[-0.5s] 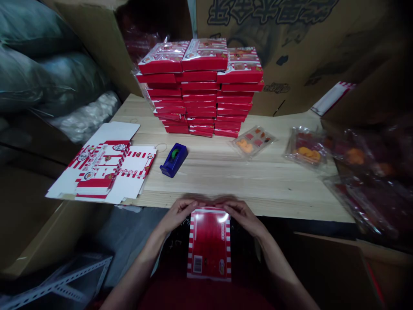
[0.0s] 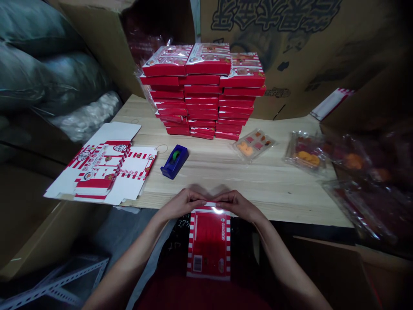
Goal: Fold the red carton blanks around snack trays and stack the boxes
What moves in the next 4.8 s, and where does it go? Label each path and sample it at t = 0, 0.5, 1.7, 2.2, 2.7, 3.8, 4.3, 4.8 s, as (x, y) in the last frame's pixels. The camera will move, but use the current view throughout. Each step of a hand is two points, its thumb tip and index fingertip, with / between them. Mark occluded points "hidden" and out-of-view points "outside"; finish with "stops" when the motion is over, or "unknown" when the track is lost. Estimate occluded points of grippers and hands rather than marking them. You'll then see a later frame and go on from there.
red and white snack carton: (210, 241) (209, 242) (227, 185) (215, 186) (212, 187) (249, 158) (254, 49) (247, 56)
red and white snack carton: (102, 167) (102, 167) (102, 167) (102, 167) (102, 167) (102, 167) (102, 167) (96, 173)
left hand: (207, 206)/(204, 205) (201, 204)/(198, 200) (169, 165)/(168, 169) (166, 168)/(167, 170) (169, 177)/(172, 177) (148, 170)/(137, 157) (119, 179)/(102, 173) (109, 180)/(107, 177)
right hand: (216, 207)/(212, 205) (217, 207)/(209, 206) (240, 184)/(236, 173) (227, 187)/(220, 177) (225, 192)/(215, 183) (269, 174)/(268, 158) (263, 70)/(253, 62) (254, 79)/(252, 66)

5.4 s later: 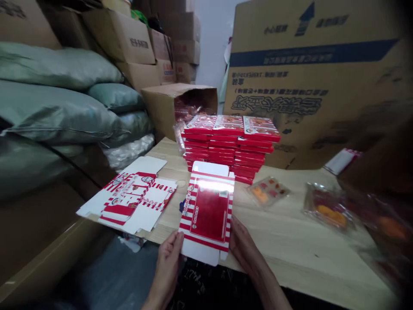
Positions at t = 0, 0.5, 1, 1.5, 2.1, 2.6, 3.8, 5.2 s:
red and white snack carton: (208, 212) (229, 236) (241, 241) (245, 246) (233, 245) (228, 265) (230, 279) (235, 282)
left hand: (181, 231)/(186, 229) (219, 225)/(217, 206) (217, 224)/(216, 213) (241, 264)/(239, 247) (225, 253)/(227, 248) (211, 232)/(210, 222) (217, 238)/(216, 224) (227, 240)/(230, 245)
right hand: (231, 220)/(224, 211) (238, 250)/(229, 240) (248, 241)/(241, 234) (247, 241)/(242, 237) (247, 243)/(240, 232) (243, 258)/(234, 243) (245, 243)/(243, 228) (242, 245)/(237, 243)

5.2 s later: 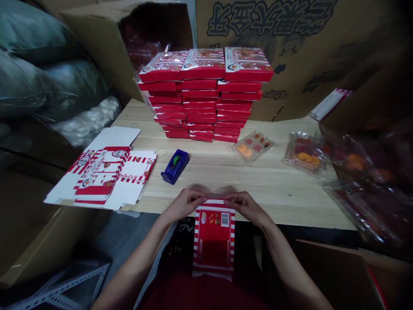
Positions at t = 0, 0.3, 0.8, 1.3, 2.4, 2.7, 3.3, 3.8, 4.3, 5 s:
red and white snack carton: (214, 239) (214, 242) (215, 247) (220, 236) (222, 200) (219, 196) (218, 202) (213, 196) (213, 187) hidden
snack tray in clear wrapper: (253, 146) (253, 146) (253, 146) (253, 146) (253, 146) (253, 146) (253, 146) (253, 146) (256, 142) (215, 188)
left hand: (209, 201)/(213, 204) (208, 203)/(212, 208) (204, 223)/(211, 211) (177, 181)/(178, 175) (164, 180)/(165, 182) (204, 188)/(204, 173) (209, 190)/(201, 176) (208, 184)/(211, 180) (203, 177)/(205, 170) (198, 187)/(199, 182)
right hand: (224, 202)/(219, 201) (223, 206)/(219, 205) (229, 217)/(221, 208) (228, 208)/(223, 202) (240, 189)/(239, 181) (227, 198)/(222, 194) (236, 191)/(230, 181) (243, 173)/(242, 169) (248, 154)/(251, 152) (258, 189)/(251, 181)

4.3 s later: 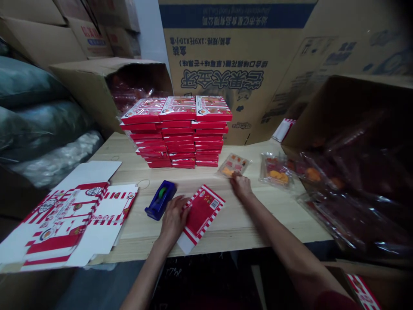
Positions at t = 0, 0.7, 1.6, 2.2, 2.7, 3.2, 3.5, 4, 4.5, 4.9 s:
red and white snack carton: (199, 217) hidden (194, 220) (201, 222) (201, 222) (203, 219) (203, 218) (207, 222) (203, 226) (188, 233)
snack tray in clear wrapper: (233, 166) (196, 221) (88, 243) (131, 272) (136, 269) (149, 245) (126, 254) (153, 236) (168, 237) (162, 236)
left hand: (188, 207)/(189, 199) (180, 221)/(182, 215) (84, 265)/(84, 256) (126, 279)/(123, 269) (134, 269)/(135, 267) (146, 249)/(148, 244) (123, 247)/(128, 236) (145, 233)/(144, 224) (165, 230)/(160, 223) (165, 231)/(170, 227)
right hand: (229, 177)/(231, 175) (238, 215)/(232, 206) (191, 225)/(173, 205) (203, 245)/(187, 212) (202, 244)/(186, 212) (201, 242)/(189, 209) (202, 240)/(190, 208) (206, 245)/(190, 211) (201, 248)/(188, 212) (186, 255)/(180, 214)

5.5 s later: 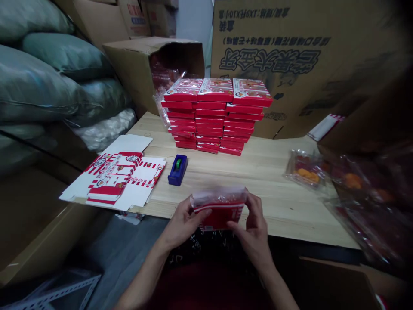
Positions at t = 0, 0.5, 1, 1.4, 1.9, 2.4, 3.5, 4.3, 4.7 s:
red and white snack carton: (218, 211) (217, 241) (220, 240) (216, 239) stops
snack tray in clear wrapper: (218, 201) (218, 221) (221, 220) (217, 219) (218, 224) hidden hidden hidden hidden
left hand: (214, 211)/(215, 199) (208, 214)/(213, 216) (207, 210)/(214, 213) (208, 217)/(211, 215) (206, 222)/(213, 218) (204, 217)/(210, 214) (215, 216)/(219, 213) (211, 224)/(218, 220) (209, 216)/(212, 206)
right hand: (225, 216)/(241, 188) (231, 219)/(228, 212) (233, 220)/(233, 216) (237, 214)/(229, 214) (231, 223)/(230, 219) (231, 222)/(224, 217) (223, 216)/(220, 214) (226, 229)/(220, 222) (222, 224)/(219, 219)

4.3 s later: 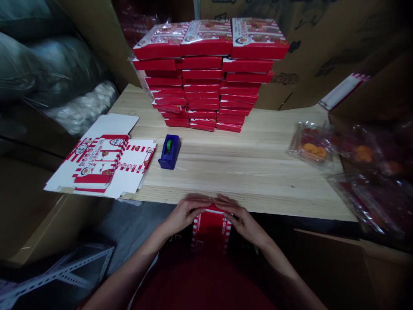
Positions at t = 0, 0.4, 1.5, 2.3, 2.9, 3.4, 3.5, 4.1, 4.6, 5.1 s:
red and white snack carton: (211, 229) (211, 225) (223, 181) (225, 179) (221, 183) outside outside (151, 32) (155, 26) (155, 26)
red and white carton blank: (101, 162) (101, 162) (101, 162) (101, 162) (101, 162) (101, 162) (101, 162) (101, 162) (101, 164) (128, 153)
left hand: (207, 209)/(214, 204) (204, 201)/(207, 190) (161, 166)/(163, 170) (226, 172)/(199, 151) (210, 176)/(209, 157) (125, 169)/(108, 162) (129, 171)/(109, 164) (134, 180)/(133, 173) (111, 173)/(98, 170) (98, 185)/(115, 179)
right hand: (222, 213)/(216, 206) (218, 209)/(215, 203) (232, 183)/(227, 176) (234, 183)/(234, 170) (237, 181)/(225, 166) unknown

